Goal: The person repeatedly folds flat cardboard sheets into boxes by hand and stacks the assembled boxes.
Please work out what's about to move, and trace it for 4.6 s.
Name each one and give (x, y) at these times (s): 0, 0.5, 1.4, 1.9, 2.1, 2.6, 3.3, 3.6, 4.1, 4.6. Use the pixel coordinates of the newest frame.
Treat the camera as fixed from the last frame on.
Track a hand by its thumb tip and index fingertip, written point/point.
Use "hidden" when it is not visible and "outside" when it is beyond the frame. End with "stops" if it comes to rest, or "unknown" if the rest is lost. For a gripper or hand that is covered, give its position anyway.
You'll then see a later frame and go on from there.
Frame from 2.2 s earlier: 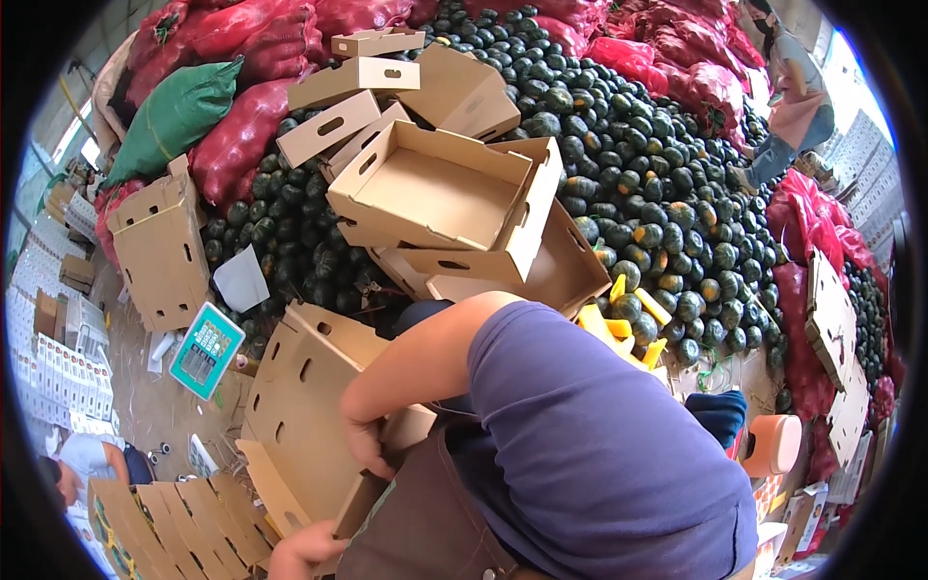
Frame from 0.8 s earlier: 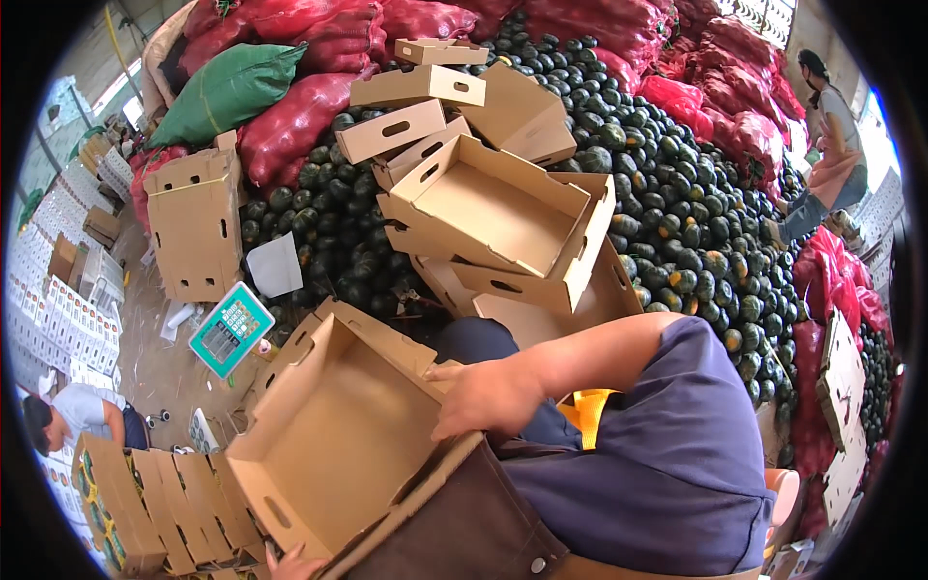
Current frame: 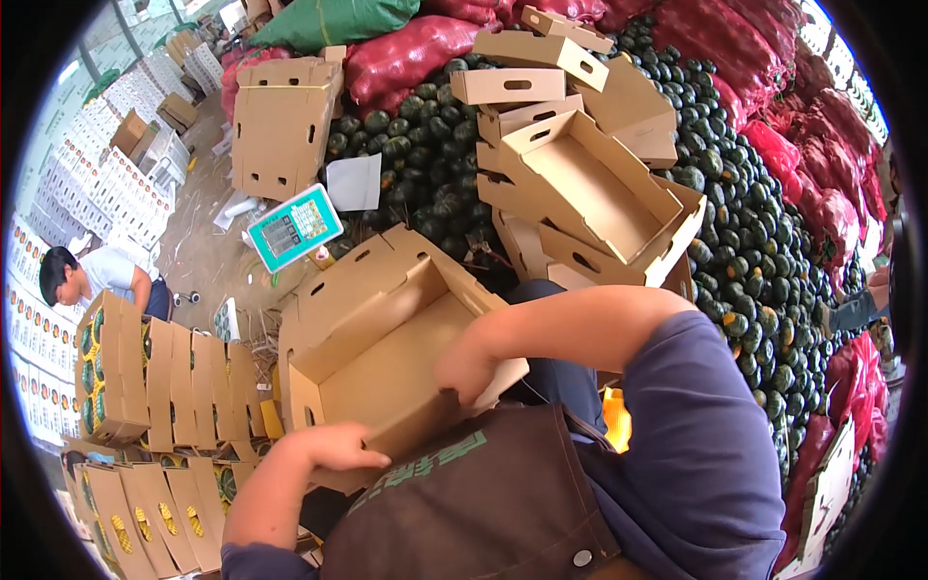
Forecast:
brown cardboard box: (399, 362) (627, 166) (614, 179) stops
brown cardboard box: (348, 275) (348, 275) (360, 327) (385, 383) (387, 341) (387, 360) (380, 379) (280, 307) (308, 217) (369, 377)
left hand: (388, 465)/(381, 445) (322, 439)/(294, 408) (304, 443)/(296, 411) (284, 386)/(281, 375) (321, 461)/(331, 441) (278, 444)/(276, 420) (381, 473)/(380, 459) (323, 433)/(327, 405) (222, 397)/(231, 377) (331, 475)/(332, 456)
right hand: (473, 402)/(464, 396) (633, 222)/(639, 203) (496, 296)/(478, 267) (461, 279)/(451, 252) (506, 370)/(456, 371) (484, 324)/(472, 332) (468, 416)/(467, 406) (494, 169)/(471, 170) (491, 188)/(450, 184) (537, 357)/(511, 350)

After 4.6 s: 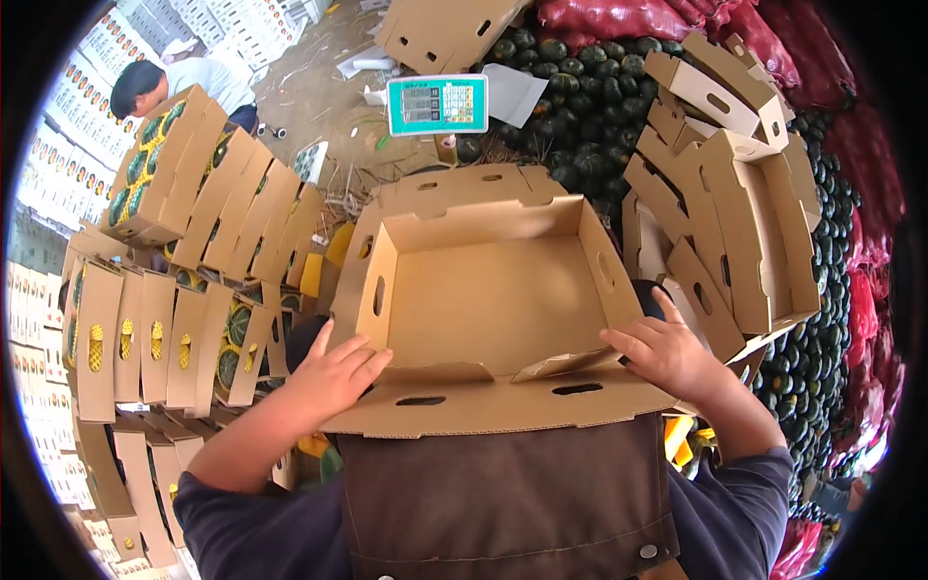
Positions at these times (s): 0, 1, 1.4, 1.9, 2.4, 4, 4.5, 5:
brown cardboard box: (493, 304) (570, 252) (793, 191) (787, 205) stops
brown cardboard box: (464, 186) (464, 186) (464, 186) (473, 277) (472, 244) (487, 299) (412, 175) (503, 348)
left hand: (366, 376)/(379, 357) (405, 306)/(407, 250) (378, 334)/(367, 286) (353, 314)/(338, 276) (280, 310)/(275, 259) (444, 406)/(449, 381) (347, 310)/(356, 254) (354, 336)/(345, 319)
right hand: (632, 360)/(617, 342) (653, 339)/(646, 322) (792, 232)/(806, 216) (596, 321)/(610, 287) (682, 265)/(678, 226) (545, 398)/(553, 377) (615, 190)/(564, 171) (608, 276)/(638, 273)

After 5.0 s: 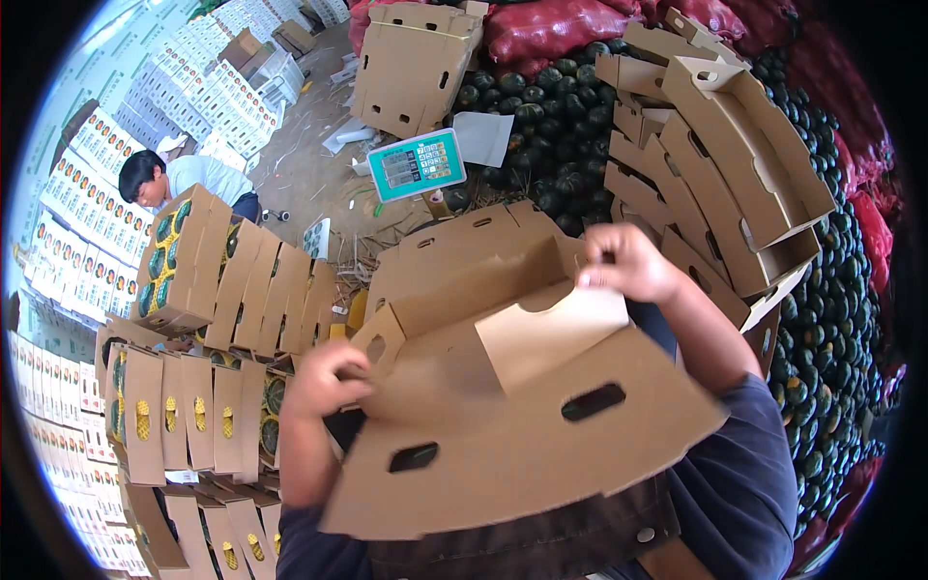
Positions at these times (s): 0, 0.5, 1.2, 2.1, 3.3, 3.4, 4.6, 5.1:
brown cardboard box: (500, 370) (479, 324) (521, 284) (769, 117) stops
brown cardboard box: (457, 239) (457, 239) (457, 239) (469, 310) (463, 330) (454, 325) (476, 318) (471, 262)
left hand: (372, 388)/(361, 374) (364, 362)/(351, 336) (374, 342)/(360, 290) (371, 393)/(352, 360) (222, 378)/(190, 342) (208, 357)/(177, 331) (446, 395)/(440, 373) (417, 382)/(422, 359)
right hand: (577, 281)/(607, 270) (578, 296)/(575, 259) (608, 335)/(593, 314) (615, 329)/(599, 289) (656, 182)/(645, 175) (669, 169)/(658, 162) (565, 373)/(559, 338) (640, 138)/(607, 141)

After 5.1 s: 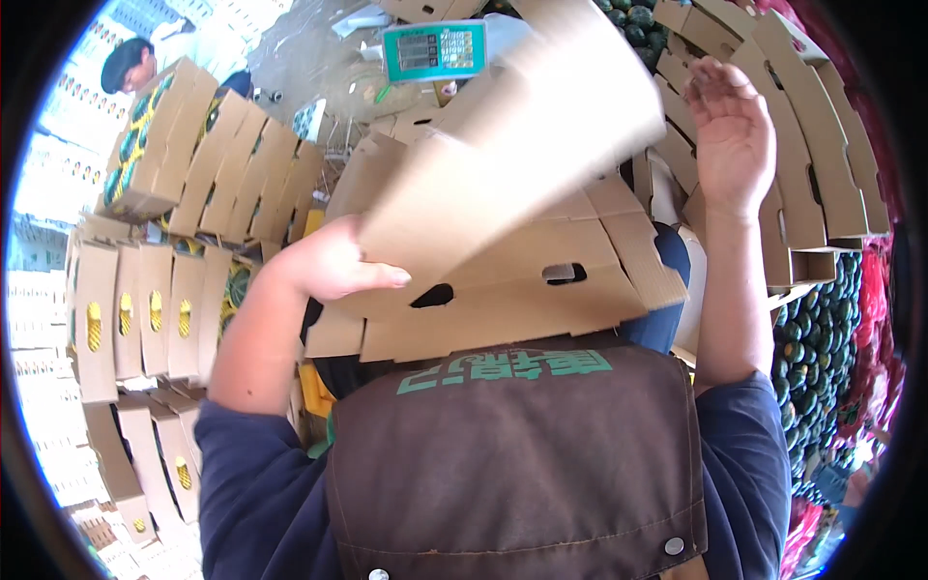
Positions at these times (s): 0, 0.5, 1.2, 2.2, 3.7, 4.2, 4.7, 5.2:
brown cardboard box: (508, 152) (529, 7) (473, 233) (614, 176) hidden hidden hidden hidden
brown cardboard box: (522, 275) (522, 275) (522, 275) hidden (474, 194) (491, 214) (488, 210) (347, 76)
left hand: (405, 287)/(414, 261) (327, 200)/(327, 188) (357, 341)/(372, 310) (437, 251)/(446, 191) (246, 189)/(242, 178) (377, 310)/(386, 277) (445, 329)/(447, 290) (370, 310)/(392, 257)
right hand: (731, 88)/(693, 75) (701, 102)/(666, 69) (623, 317)/(608, 296) (644, 274)/(630, 252) (695, 134)/(686, 121) (626, 301)/(618, 287) (578, 319)/(566, 281) (713, 126)/(683, 115)

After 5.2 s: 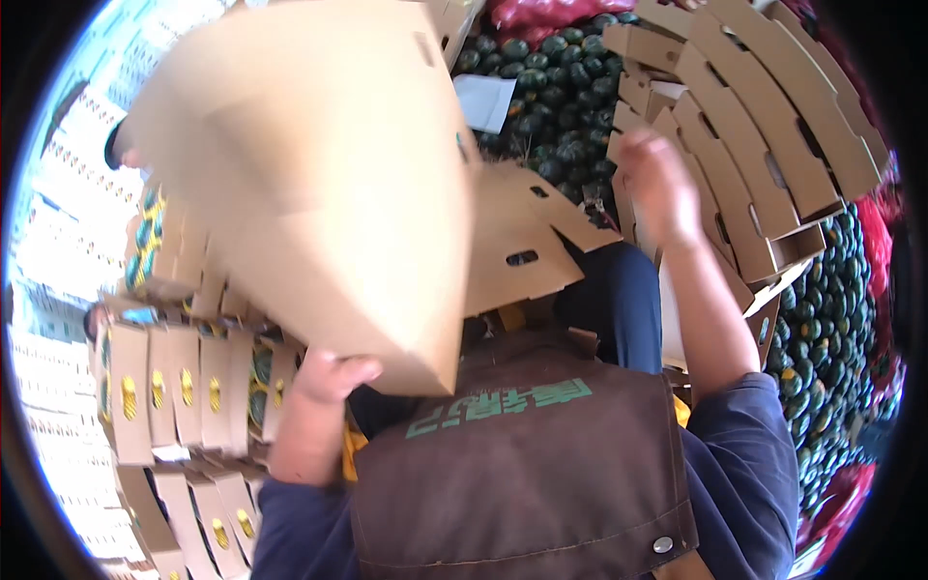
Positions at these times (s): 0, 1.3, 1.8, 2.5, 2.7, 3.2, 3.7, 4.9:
brown cardboard box: (326, 188) (472, 292) (475, 272) outside hidden (825, 63) (832, 117) (823, 152)
brown cardboard box: (515, 232) (515, 232) (515, 232) (515, 232) (515, 232) (547, 198) (544, 191) (577, 232)
left hand: (377, 375)/(390, 329) (360, 335)/(365, 306) (449, 379)/(451, 345) (406, 319)/(368, 261) (432, 311)/(397, 250) (466, 291)/(464, 248) (456, 253)/(464, 235) (406, 280)/(425, 263)
right hand: (657, 144)/(629, 142) (608, 285)/(596, 252) (556, 345)/(545, 328) unknown

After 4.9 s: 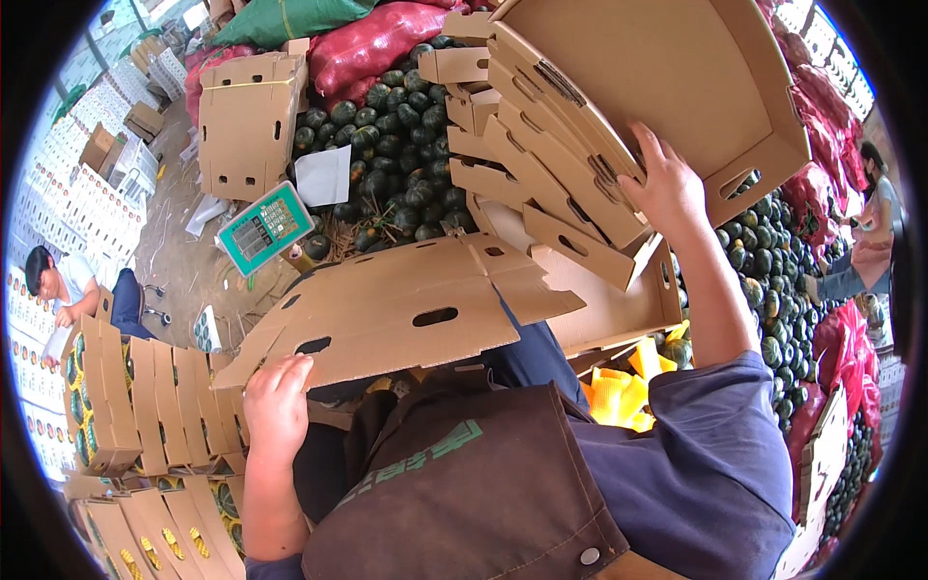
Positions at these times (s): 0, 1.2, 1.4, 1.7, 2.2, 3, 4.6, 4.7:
brown cardboard box: (566, 152) (604, 155) (611, 159) (606, 160) (614, 167) (620, 190) (702, 158) (702, 158)
brown cardboard box: (568, 128) (632, 120) (639, 128) (631, 128) (630, 136) hidden (719, 244) (719, 244)
brown cardboard box: (573, 104) (654, 98) (662, 105) (653, 106) (645, 117) hidden hidden hidden
brown cardboard box: (660, 87) (704, 75) (711, 81) (702, 78) (681, 88) (604, 95) (475, 162) (475, 162)
brown cardboard box: (392, 307) (402, 300) (403, 304) (407, 305) (413, 304) (417, 302) (401, 389) (396, 360)
left hand: (297, 385)/(306, 364) (303, 386)/(312, 367) (305, 390)/(315, 370) (310, 396)/(322, 372) (310, 392)/(322, 368) (314, 391)/(324, 368) (210, 413)/(202, 395) (286, 465)/(279, 442)
right hand: (628, 172)/(637, 124) (674, 214)/(689, 209) (681, 218)/(696, 212) (673, 224)/(687, 212) (677, 216)/(689, 214) (695, 189)/(722, 135) (493, 260)/(492, 236) (490, 359)/(457, 336)

